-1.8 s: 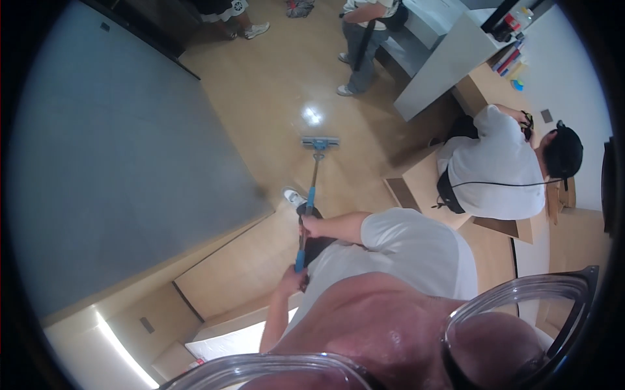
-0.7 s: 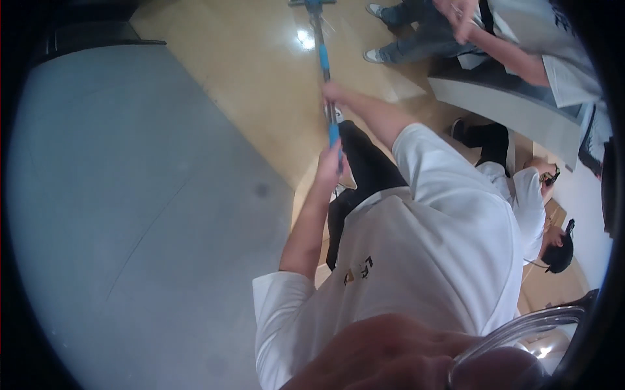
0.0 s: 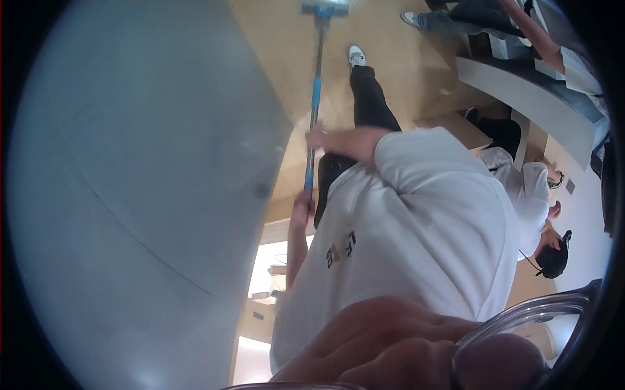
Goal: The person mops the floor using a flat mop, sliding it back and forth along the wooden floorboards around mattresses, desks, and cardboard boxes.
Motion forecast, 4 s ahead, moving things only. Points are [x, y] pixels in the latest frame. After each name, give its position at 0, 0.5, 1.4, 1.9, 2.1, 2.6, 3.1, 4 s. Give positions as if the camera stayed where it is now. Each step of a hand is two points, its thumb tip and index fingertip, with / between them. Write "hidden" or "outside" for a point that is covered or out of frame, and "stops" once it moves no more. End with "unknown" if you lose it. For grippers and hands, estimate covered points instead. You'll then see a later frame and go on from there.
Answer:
blue flat mop with metal pole: [316, 93] [303, 135] [318, 62] [337, 194] [319, 151] [309, 71] [347, 200] [353, 72]
left hand: [308, 190]/[313, 195] [313, 230]/[311, 231] [337, 140]/[333, 145] [359, 265]/[359, 270] [351, 228]/[351, 234] [308, 106]/[315, 110] [372, 263]/[374, 265] [375, 151]/[374, 153]
right hand: [302, 138]/[304, 143] [299, 177]/[302, 181] [327, 107]/[330, 103] [345, 244]/[344, 241] [333, 196]/[336, 188] [285, 63]/[289, 72] [364, 240]/[366, 235] [353, 100]/[353, 97]

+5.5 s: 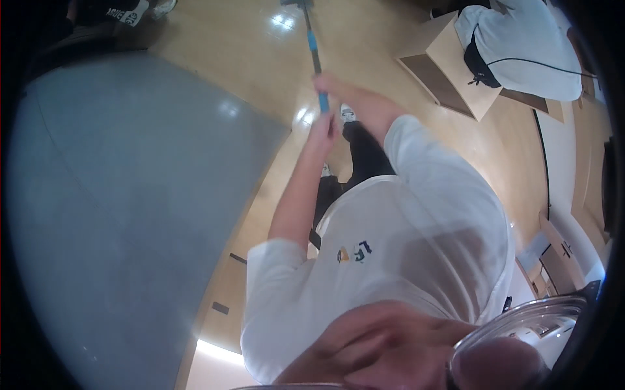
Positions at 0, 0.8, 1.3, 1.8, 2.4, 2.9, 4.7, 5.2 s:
blue flat mop with metal pole: [312, 42] [303, 204] [308, 182] [343, 177] [322, 170] [317, 172] [341, 241] [341, 245]
left hand: [328, 114]/[326, 122] [290, 267]/[288, 271] [313, 318]/[314, 310] outside outside outside [333, 248]/[339, 248] [330, 252]/[336, 252]
right hand: [305, 90]/[308, 92] [294, 232]/[297, 224] [310, 184]/[311, 182] [337, 163]/[341, 168] [318, 168]/[320, 168] [314, 161]/[315, 163] unknown

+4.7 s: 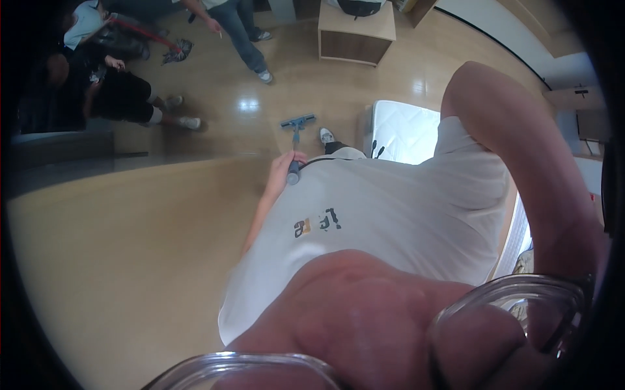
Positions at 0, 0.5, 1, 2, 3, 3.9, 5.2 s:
blue flat mop with metal pole: [296, 144] [297, 146] [289, 154] [279, 176] [363, 77] [410, 75] [539, 103]
left hand: [292, 153]/[303, 158] [290, 156]/[302, 161] [283, 164]/[293, 167] [275, 243]/[268, 235] [315, 82]/[302, 79] [366, 59]/[355, 58] [528, 100]/[529, 101]

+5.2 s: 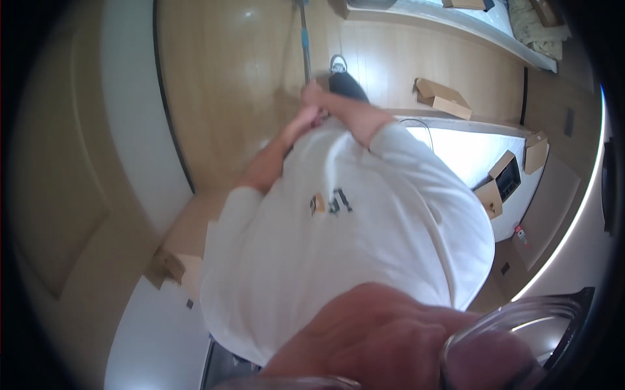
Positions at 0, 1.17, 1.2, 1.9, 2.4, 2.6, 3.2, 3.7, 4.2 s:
blue flat mop with metal pole: [305, 41] outside outside outside outside outside outside outside outside
left hand: [321, 114]/[323, 116] outside outside outside outside outside outside outside outside
right hand: [303, 87]/[310, 87] outside outside outside outside outside outside outside outside

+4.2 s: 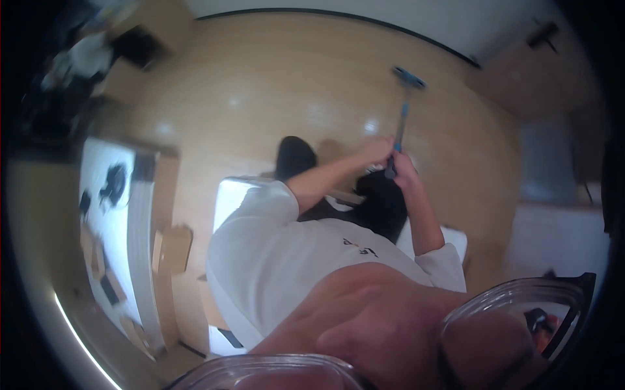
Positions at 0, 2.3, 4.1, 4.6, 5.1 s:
blue flat mop with metal pole: [402, 115] [286, 116] [386, 131] [225, 144] [291, 126]
left hand: [398, 145]/[390, 151] [317, 128]/[315, 126] [419, 126]/[427, 130] [252, 135]/[251, 139] [324, 113]/[321, 116]
right hand: [391, 150]/[389, 151] [349, 158]/[345, 146] [514, 122]/[511, 134] [280, 124]/[293, 124] [402, 83]/[407, 85]

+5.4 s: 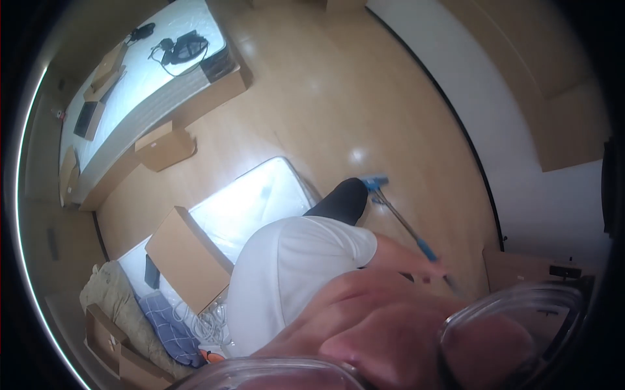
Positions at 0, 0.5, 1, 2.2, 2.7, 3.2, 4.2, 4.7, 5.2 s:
blue flat mop with metal pole: [426, 250] [401, 278] [409, 213] [461, 298] [371, 234] [459, 226] [421, 247] [447, 269] [365, 221]
left hand: [448, 272]/[444, 270] [402, 306]/[399, 303] [389, 237]/[384, 242] [435, 296]/[433, 293] [289, 235]/[286, 236] [420, 247]/[418, 248] [371, 230]/[371, 219] [405, 263]/[405, 259] [302, 165]/[301, 160]
right hand: [504, 329]/[499, 331] [404, 290]/[394, 292] [387, 241]/[373, 244] [439, 285]/[433, 280] [318, 215]/[308, 213] [417, 225]/[414, 227] [413, 233]/[407, 230] [418, 251]/[415, 250] [347, 189]/[346, 192]

